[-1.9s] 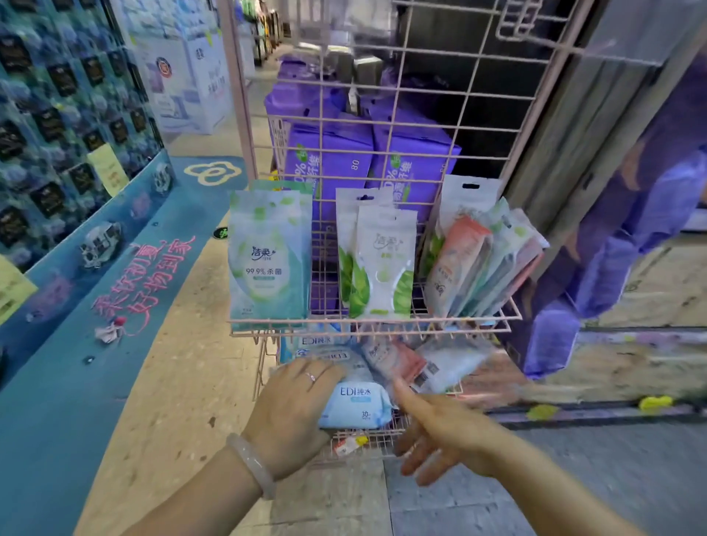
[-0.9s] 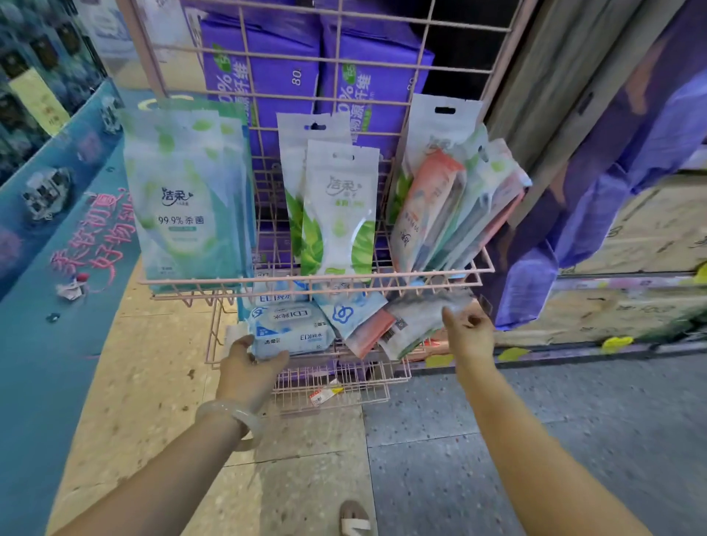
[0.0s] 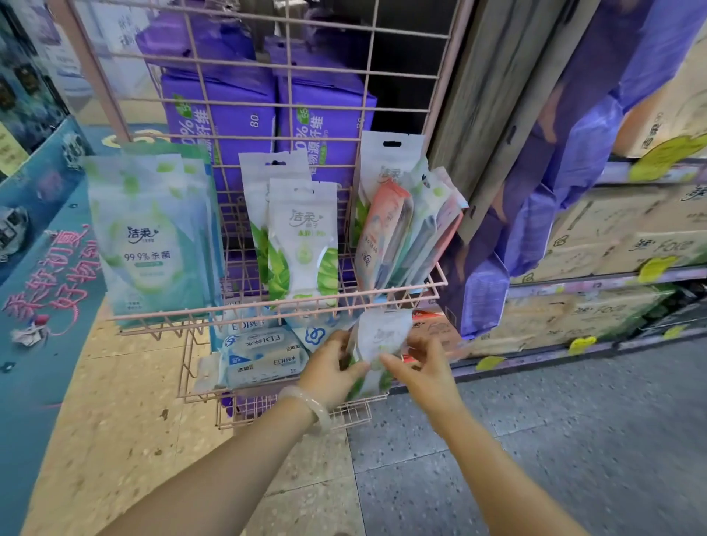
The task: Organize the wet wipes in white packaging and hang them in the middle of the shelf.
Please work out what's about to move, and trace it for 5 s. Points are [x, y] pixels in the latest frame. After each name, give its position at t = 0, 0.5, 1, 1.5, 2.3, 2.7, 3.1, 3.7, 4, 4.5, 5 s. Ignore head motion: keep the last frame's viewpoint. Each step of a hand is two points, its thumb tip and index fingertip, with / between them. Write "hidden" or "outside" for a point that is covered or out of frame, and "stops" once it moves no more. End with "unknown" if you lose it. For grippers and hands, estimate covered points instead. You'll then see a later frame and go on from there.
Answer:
white and green wet wipes pack: [376, 351] [305, 419] [270, 221] [276, 191] [295, 161] [313, 124] stops
white and green wet wipes pack: [384, 171] [384, 171] [384, 171] [384, 171] [384, 171] [384, 171] [375, 169] [414, 105] [402, 124] [305, 229] [301, 225]
pink and blue wet wipes packs: [381, 235] [381, 235] [381, 235] [381, 235] [381, 235] [381, 235] [396, 218] [406, 221] stops
left hand: [368, 361]/[362, 344] [307, 399]/[311, 394] [292, 219]/[278, 221] [298, 242]/[285, 198] [309, 225]/[277, 186] [371, 255]/[358, 218] [399, 251]/[373, 193] [367, 202]/[328, 162] [357, 212]/[339, 180] [312, 253]/[257, 219] [321, 234]/[267, 195]
right hand: [380, 354]/[398, 339] [346, 405]/[342, 381] [313, 229]/[324, 217] [301, 237]/[311, 210] [409, 190]/[432, 164] [433, 129]/[432, 153] [395, 145]/[398, 155] [454, 79]/[466, 89] [451, 84]/[468, 106] [291, 231]/[315, 217] [312, 182]/[315, 199]

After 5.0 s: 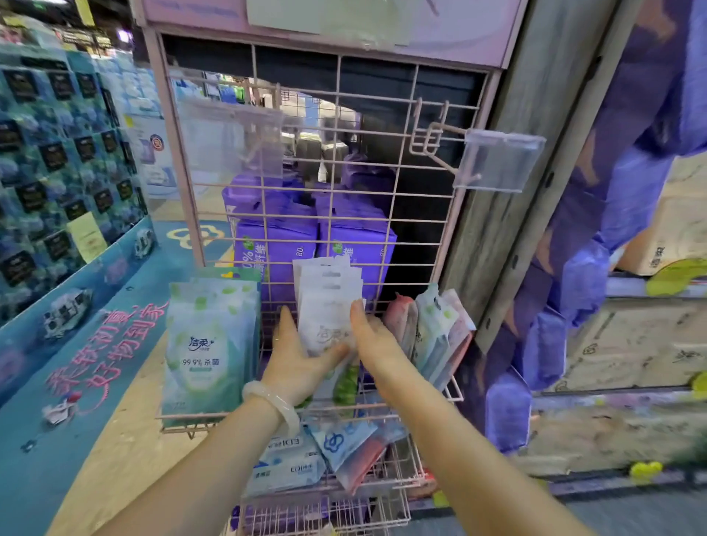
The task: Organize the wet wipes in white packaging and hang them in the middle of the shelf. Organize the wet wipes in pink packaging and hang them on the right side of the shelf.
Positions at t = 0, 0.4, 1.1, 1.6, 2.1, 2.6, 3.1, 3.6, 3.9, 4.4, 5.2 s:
teal wet wipes packs: [433, 332] [436, 337] [408, 320] [300, 325] [237, 335] [231, 327] [233, 341] [220, 346] [215, 351] [210, 363] [210, 363]
pink and blue wet wipes packs: [400, 324] [401, 329] [373, 342] [339, 359] [339, 359] [339, 359] [339, 359] [339, 359] [339, 359] [380, 328] [400, 316]
pink and blue wet wipes pack: [458, 337] [458, 337] [458, 337] [458, 337] [458, 337] [458, 337] [458, 337] [458, 337] [458, 337] [438, 340] [433, 299]
left hand: [347, 346]/[303, 308] [425, 377]/[418, 337] [431, 391]/[365, 301] [301, 356]/[293, 336] [224, 352]/[207, 322] [212, 372]/[213, 299] [224, 381]/[231, 316] [216, 362]/[202, 312] [197, 331]/[145, 284] [408, 373]/[400, 323] [391, 311]/[371, 281]
right hand: [341, 303]/[343, 311] [432, 312]/[461, 327] [447, 261]/[447, 276] [310, 325]/[308, 304] [227, 340]/[244, 322] [206, 350]/[236, 310] [200, 358]/[233, 312] [210, 337]/[238, 308] [245, 330]/[260, 306] [430, 322]/[456, 302] [435, 310]/[442, 320]

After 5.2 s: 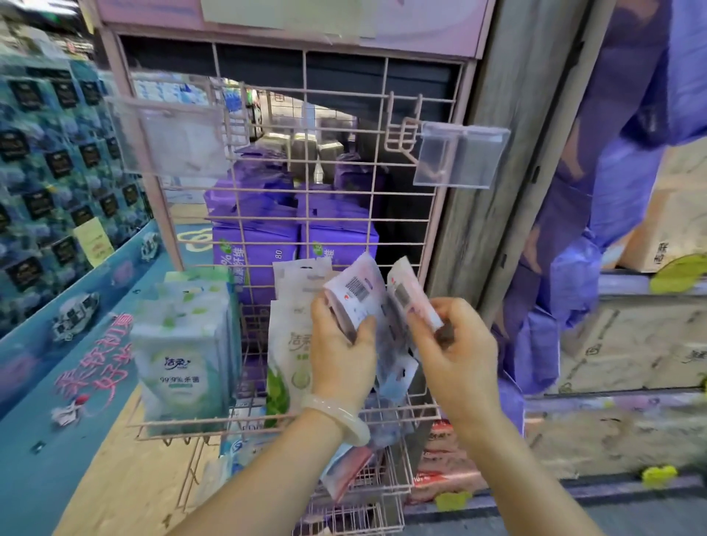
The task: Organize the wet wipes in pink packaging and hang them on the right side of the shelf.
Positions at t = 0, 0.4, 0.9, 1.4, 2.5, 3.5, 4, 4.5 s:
pink and blue wet wipes packs: [370, 320] [317, 357] [308, 370] [308, 375] [333, 357] [394, 371] [398, 371] [390, 300]
pink and blue wet wipes pack: [413, 301] [391, 342] [383, 372] [382, 378] [378, 315] [384, 311] [384, 311] [393, 276]
left hand: [368, 314]/[347, 283] [289, 318]/[290, 314] [285, 329]/[285, 322] [285, 332]/[286, 323] [303, 317]/[298, 312] unknown
right hand: [411, 312]/[419, 323] [430, 382]/[410, 383] [405, 344]/[425, 320] [353, 379]/[386, 331] [376, 363]/[369, 307] [394, 343]/[408, 341] [407, 330]/[405, 324] [406, 309]/[407, 293]

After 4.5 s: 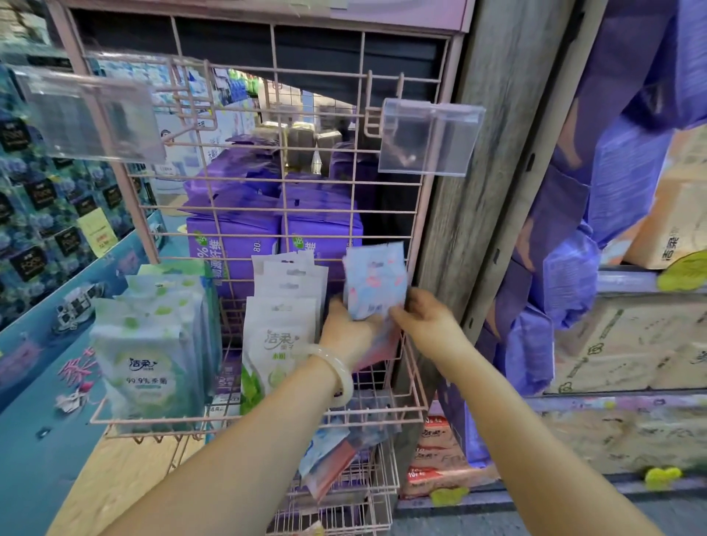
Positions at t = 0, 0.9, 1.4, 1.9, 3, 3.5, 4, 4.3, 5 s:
blue EDI wet wipes pack: [224, 494] [224, 494] [224, 494] [224, 494] [224, 494] [224, 494] [224, 494] [224, 494] [231, 469]
pink and blue wet wipes packs: [376, 296] [365, 318] [365, 318] [365, 318] [365, 318] [365, 318] [365, 318] [365, 318] hidden
pink and blue wet wipes pack: [378, 271] [372, 257] [372, 257] [372, 257] [372, 257] [372, 257] [372, 257] [372, 257] hidden
pink and blue wet wipes pack: [331, 467] [331, 467] [333, 467] [373, 478] [368, 389] [378, 325] [379, 358] stops
left hand: [380, 314]/[357, 296] [366, 365]/[382, 334] [291, 502]/[300, 482] [330, 467]/[330, 494] [343, 395]/[342, 373] [364, 345]/[350, 336] [373, 371]/[359, 322] [268, 520]/[273, 477] [245, 456]/[225, 466]
right hand: [391, 306]/[393, 289] [428, 324]/[426, 319] [334, 452]/[345, 454] [396, 488]/[397, 494] [395, 415]/[383, 401] [383, 344]/[394, 320] [408, 331]/[412, 306] [326, 509]/[317, 501] [303, 450]/[346, 423]

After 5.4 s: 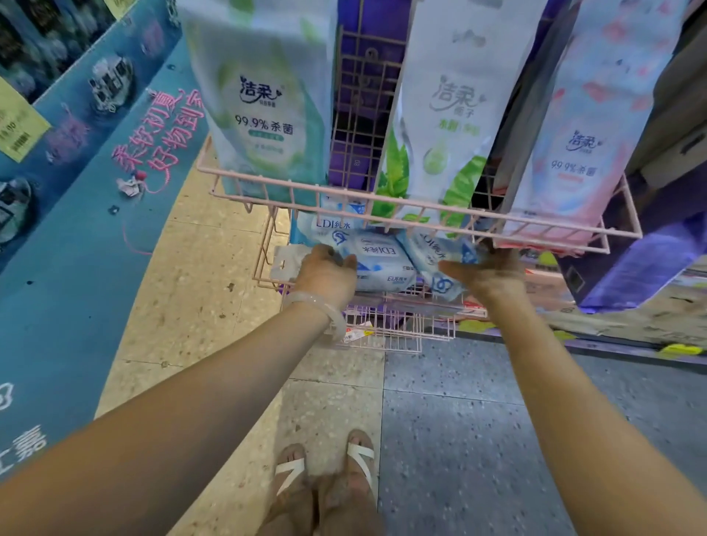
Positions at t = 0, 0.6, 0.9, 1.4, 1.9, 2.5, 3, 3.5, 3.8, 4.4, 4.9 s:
blue EDI wet wipes pack: [440, 263] [449, 255] [387, 246] [399, 253] [406, 253] stops
blue EDI wet wipes pack: [376, 261] [386, 262] [376, 265] [395, 268] [417, 273] stops
pair of pink wet wipes packs: [475, 252] [475, 252] [475, 252] [463, 256] [457, 256] [478, 257] [460, 252] [461, 257] [461, 253] [501, 266] [508, 282]
left hand: [351, 253]/[340, 256] [352, 267]/[357, 257] [398, 256]/[353, 235] [386, 262]/[364, 223] [441, 315]/[449, 270] [436, 271]/[436, 252] [443, 289]/[449, 249] [430, 304]/[440, 263] [431, 304]/[443, 263] [482, 302]/[447, 259] [483, 278]/[466, 270]
right hand: [437, 256]/[454, 255] [459, 243]/[460, 238] [399, 245]/[405, 241] [454, 248]/[451, 250] [459, 261]/[462, 258] [495, 264]/[494, 264] [462, 246]/[481, 248] [463, 253]/[465, 256] [445, 246]/[456, 240] [539, 272]/[553, 259] [555, 289]/[558, 268]

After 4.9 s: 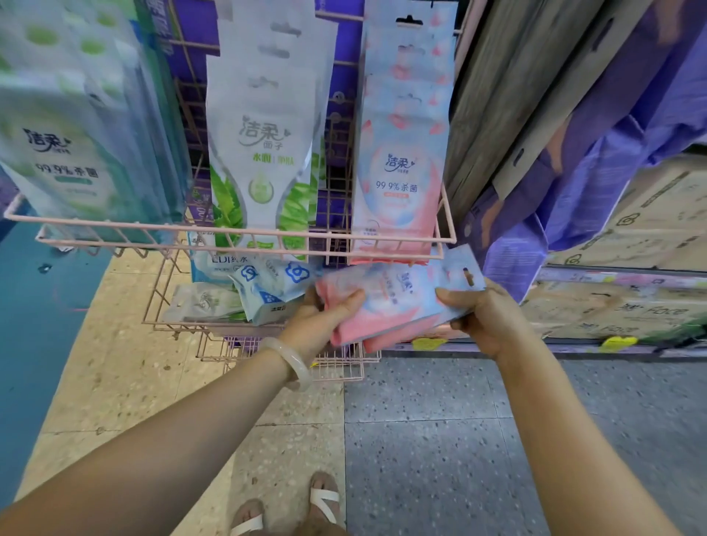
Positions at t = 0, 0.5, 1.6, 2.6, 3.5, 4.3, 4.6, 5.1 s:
white and green wet wipes pack: [261, 152] [261, 152] [261, 152] [261, 152] [261, 152] [261, 152] [264, 152] [278, 138]
pair of pink wet wipes packs: [398, 296] [347, 371] [436, 93] [418, 157] [407, 169] [409, 160] stops
left hand: [362, 295]/[354, 289] [344, 379]/[358, 367] [421, 112]/[398, 70] [415, 151]/[406, 134] [437, 184]/[374, 93] [374, 180]/[319, 72] [303, 167]/[255, 120] [297, 160]/[266, 87]
right hand: [433, 297]/[434, 277] [382, 350]/[383, 326] [475, 84]/[478, 53] [481, 77]/[422, 129] [400, 121]/[445, 56] [400, 110]/[433, 52] [244, 62]/[324, 88] [257, 73]/[288, 52]

